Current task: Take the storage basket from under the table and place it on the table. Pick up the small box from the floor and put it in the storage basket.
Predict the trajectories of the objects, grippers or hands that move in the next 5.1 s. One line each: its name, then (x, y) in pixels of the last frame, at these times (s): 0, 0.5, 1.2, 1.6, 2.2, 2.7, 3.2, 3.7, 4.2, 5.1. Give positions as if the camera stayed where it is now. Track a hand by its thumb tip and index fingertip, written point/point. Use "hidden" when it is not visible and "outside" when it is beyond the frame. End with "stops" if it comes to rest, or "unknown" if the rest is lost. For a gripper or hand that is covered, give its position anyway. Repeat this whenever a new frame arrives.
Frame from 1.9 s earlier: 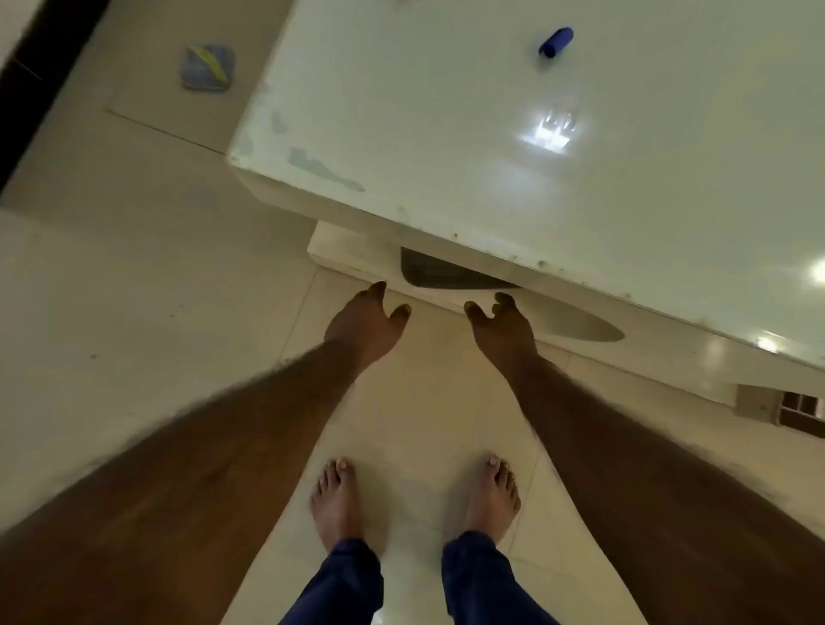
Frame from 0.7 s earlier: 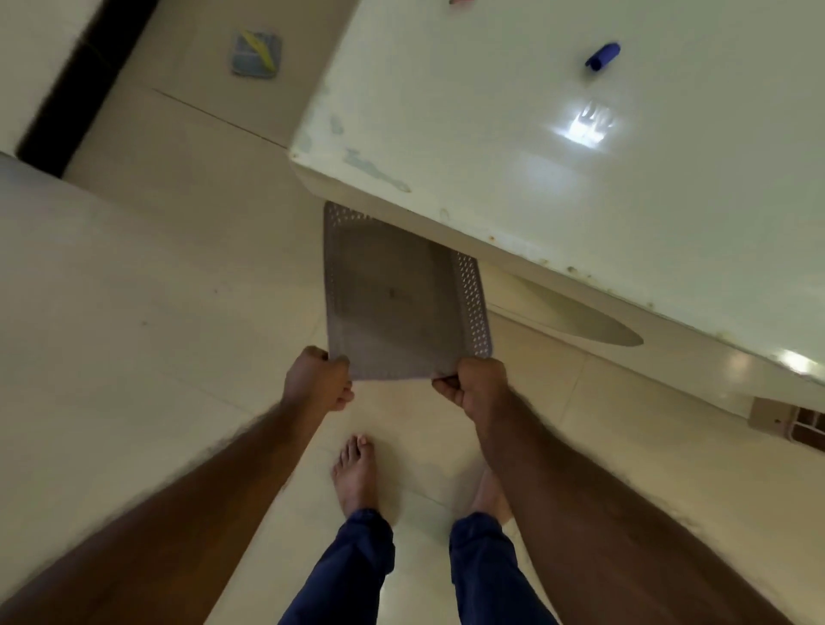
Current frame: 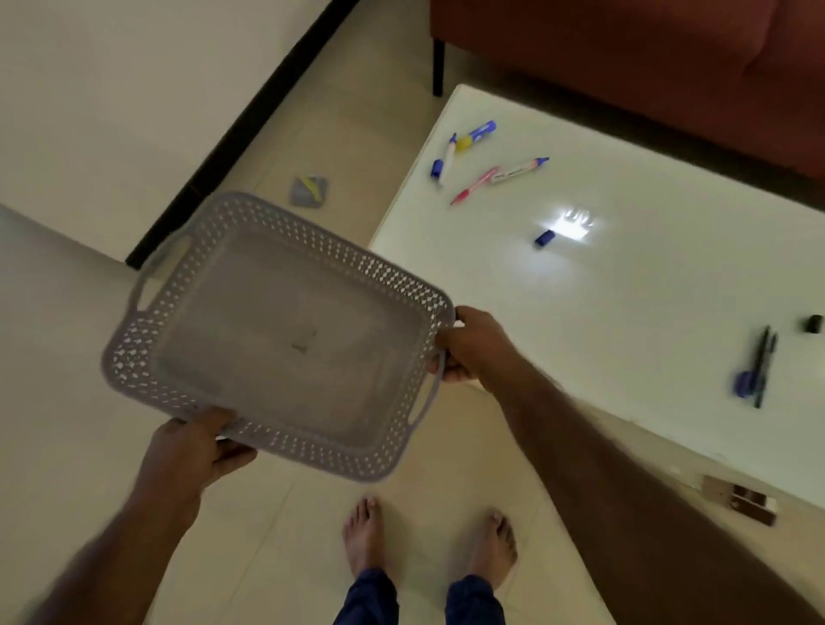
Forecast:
gray perforated storage basket: (284, 335) (551, 256) (650, 330) (647, 294) (657, 274) (669, 234) stops
left hand: (232, 414)/(235, 402) (511, 331)/(503, 315) (622, 385)/(610, 388) (625, 341)/(615, 356) (588, 303)/(579, 322) (609, 263)/(607, 274) (594, 286)/(585, 308) (533, 355)/(502, 339) (273, 323)/(221, 262) outside
right hand: (442, 343)/(432, 330) (676, 318)/(682, 309) (758, 425)/(764, 408) (756, 380)/(765, 365) (788, 348)/(789, 334) (779, 310)/(785, 294) (780, 317)/(800, 311) (607, 355)/(609, 338) (539, 266)/(564, 209) (99, 112)/(187, 98)

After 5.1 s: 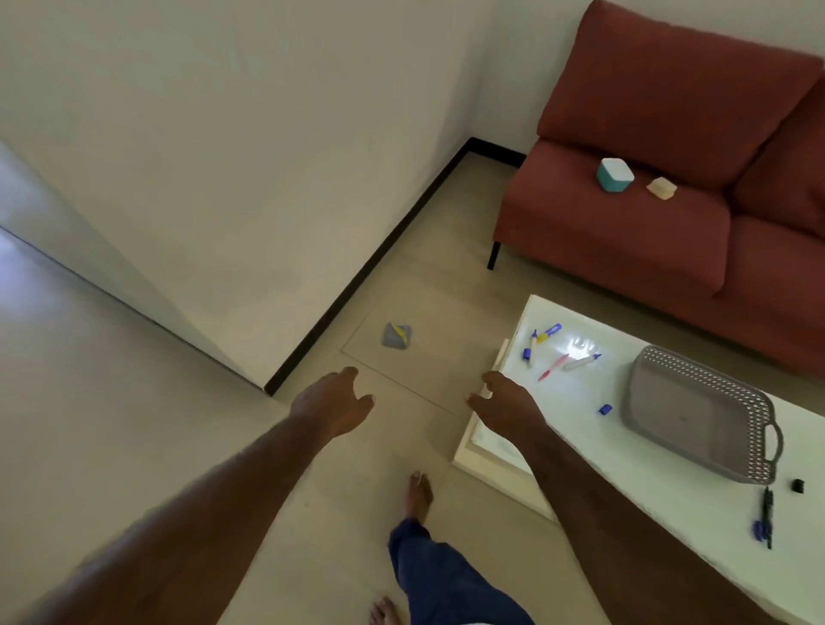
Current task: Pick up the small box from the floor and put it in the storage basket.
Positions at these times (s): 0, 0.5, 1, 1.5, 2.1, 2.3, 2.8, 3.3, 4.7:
square box with blue-gray lid: (397, 335) (397, 335) (397, 335) (397, 335) (397, 335) (396, 332) (415, 288) (464, 139) (696, 136)
left hand: (374, 394)/(355, 365) (377, 290)/(362, 278) (390, 235)/(381, 231) (396, 278)/(387, 276) (394, 328)/(384, 332) (393, 329)/(383, 333) (410, 286)/(402, 286) (455, 143)/(446, 145) (663, 133)/(682, 131)
right hand: (467, 394)/(483, 377) (433, 293)/(448, 293) (423, 245)/(438, 251) (411, 285)/(419, 291) (403, 330)/(413, 336) (401, 331)/(409, 338) (417, 291)/(427, 296) (469, 142)/(475, 148) (714, 159)/(719, 168)

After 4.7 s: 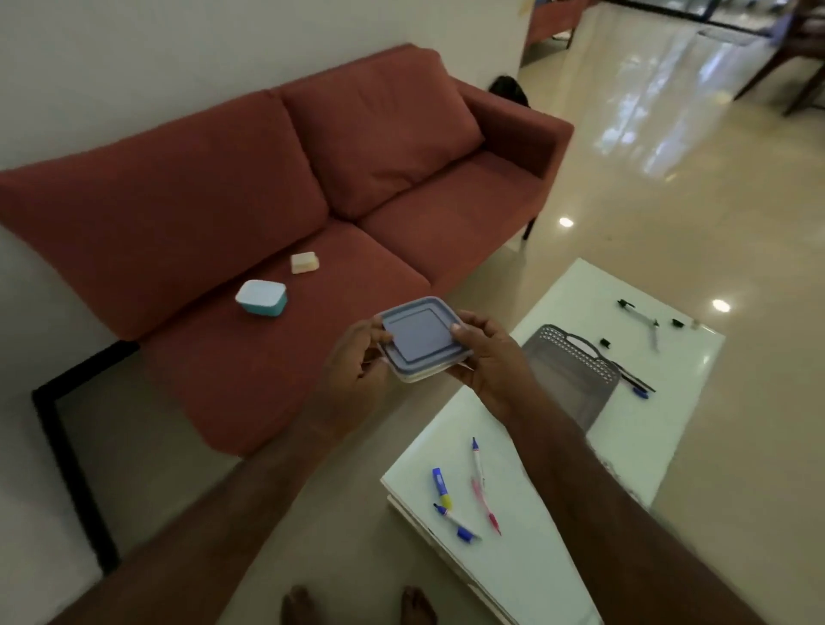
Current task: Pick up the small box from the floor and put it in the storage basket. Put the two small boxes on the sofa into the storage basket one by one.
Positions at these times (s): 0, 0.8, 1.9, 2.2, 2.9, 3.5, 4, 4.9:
square box with blue-gray lid: (423, 338) (485, 363) (544, 365) (546, 356) stops
left hand: (382, 359)/(393, 336) (459, 350)/(459, 340) (532, 359)/(528, 351) (533, 354)/(529, 345) (538, 362)/(535, 349) (454, 366)/(452, 363) (359, 331)/(352, 333) (244, 290)/(241, 295)
right hand: (453, 330)/(453, 321) (499, 384)/(512, 381) (552, 380)/(558, 382) (556, 370)/(564, 370) (554, 367)/(563, 365) (478, 360)/(478, 359) (402, 327)/(399, 325) (265, 296)/(278, 301)

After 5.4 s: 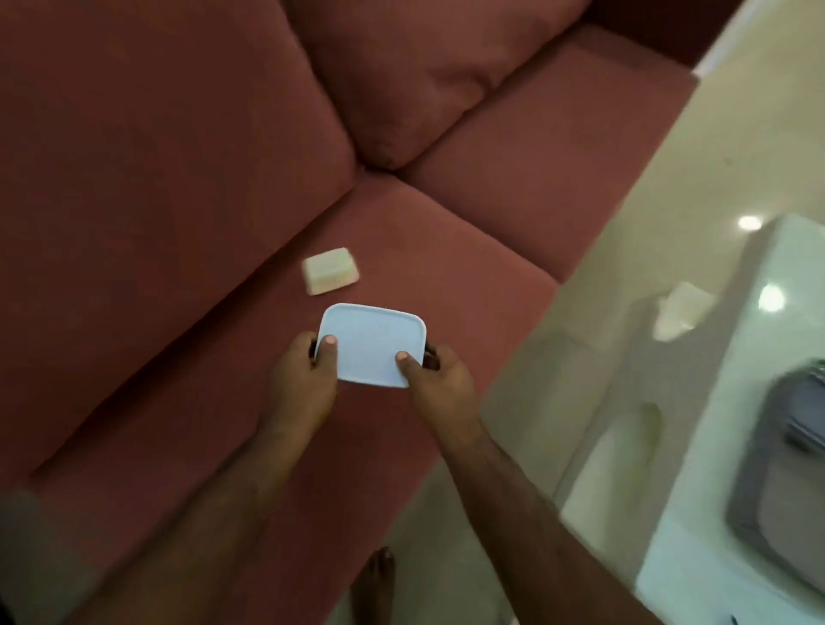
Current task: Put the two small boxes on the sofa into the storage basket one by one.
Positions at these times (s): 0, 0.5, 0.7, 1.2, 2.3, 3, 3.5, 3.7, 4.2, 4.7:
teal box with white lid: (371, 344) (805, 458) outside outside (807, 468) stops
small cream box with pink lid: (330, 271) (330, 271) (330, 271) (330, 271) (330, 271) (330, 271) (330, 271) (330, 271) (321, 269) (452, 284)
left hand: (327, 336)/(329, 347) (770, 451)/(758, 441) outside outside/(813, 465) outside/(798, 459) (752, 464)/(716, 427) (390, 358)/(368, 341) (327, 304)/(305, 288) (311, 272)/(300, 270) (445, 285)/(429, 263)
right hand: (400, 354)/(413, 346) outside outside outside outside outside/(822, 466) (477, 371)/(480, 372) (384, 323)/(393, 321) (316, 273)/(334, 264) (464, 278)/(462, 285)

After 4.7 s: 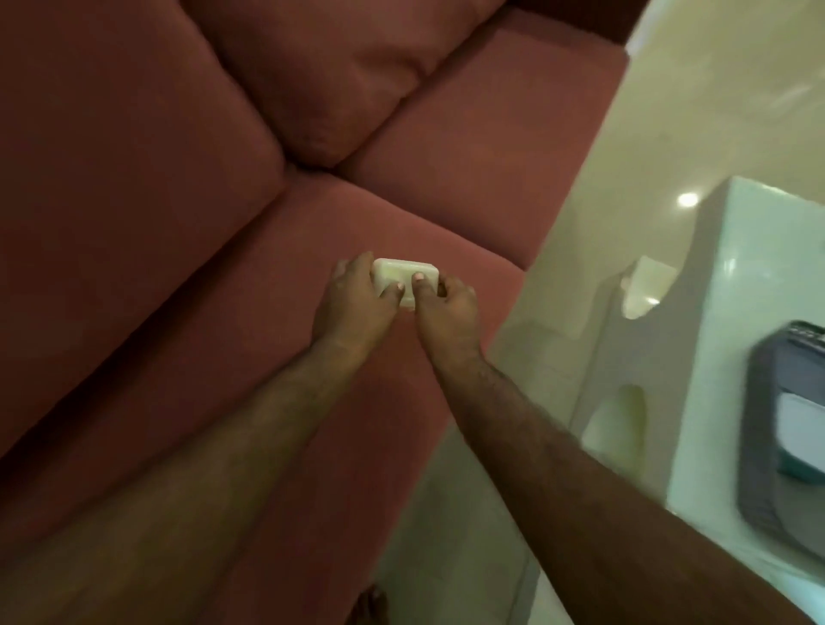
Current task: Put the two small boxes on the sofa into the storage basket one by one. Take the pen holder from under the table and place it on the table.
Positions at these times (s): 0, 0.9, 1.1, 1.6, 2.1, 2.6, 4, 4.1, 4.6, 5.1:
small cream box with pink lid: (406, 280) outside outside (797, 504) (785, 493) stops
left hand: (398, 282)/(377, 259) outside outside outside/(811, 485) (813, 513)/(791, 493) outside unknown
right hand: (417, 270)/(418, 280) outside outside outside/(803, 502) (821, 509)/(811, 503) outside unknown

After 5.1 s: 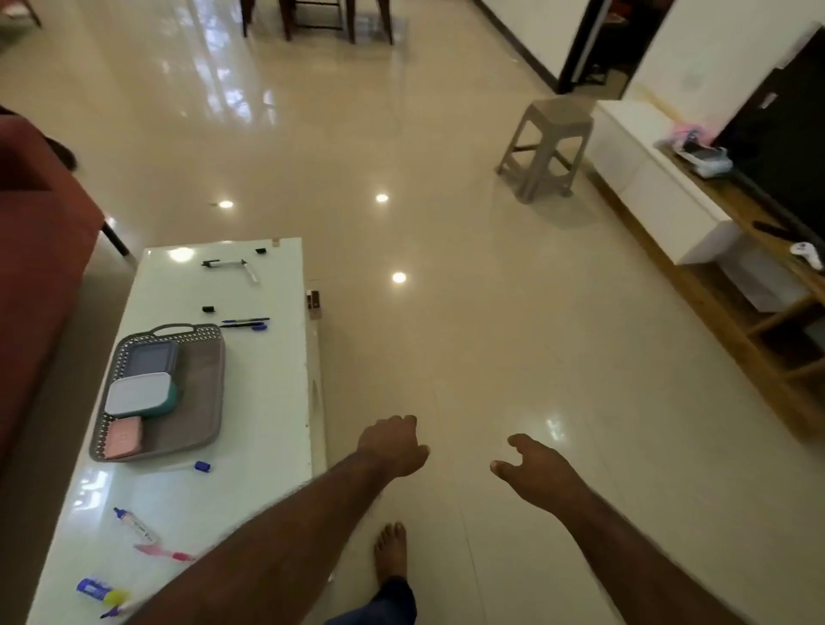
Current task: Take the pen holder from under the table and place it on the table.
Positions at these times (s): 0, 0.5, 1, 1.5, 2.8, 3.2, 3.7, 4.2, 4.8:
pinkish-brown pen holder with compartments: (313, 304) (313, 304) (313, 304) (313, 304) (313, 304) (312, 302) (320, 303) (343, 283) (259, 288)
left hand: (427, 445)/(408, 425) (401, 337)/(380, 330) (391, 281)/(365, 287) (337, 260)/(318, 273) (327, 281)/(325, 293) (312, 303)/(308, 316) (330, 303)/(324, 309) (334, 282)/(332, 303) (248, 282)/(244, 303)
right hand: (493, 462)/(510, 439) (443, 330)/(452, 317) (422, 258)/(419, 250) (375, 228)/(372, 223) (321, 283)/(323, 282) (316, 293)/(316, 294) (330, 294)/(328, 293) (344, 269)/(345, 273) (269, 270)/(268, 274)

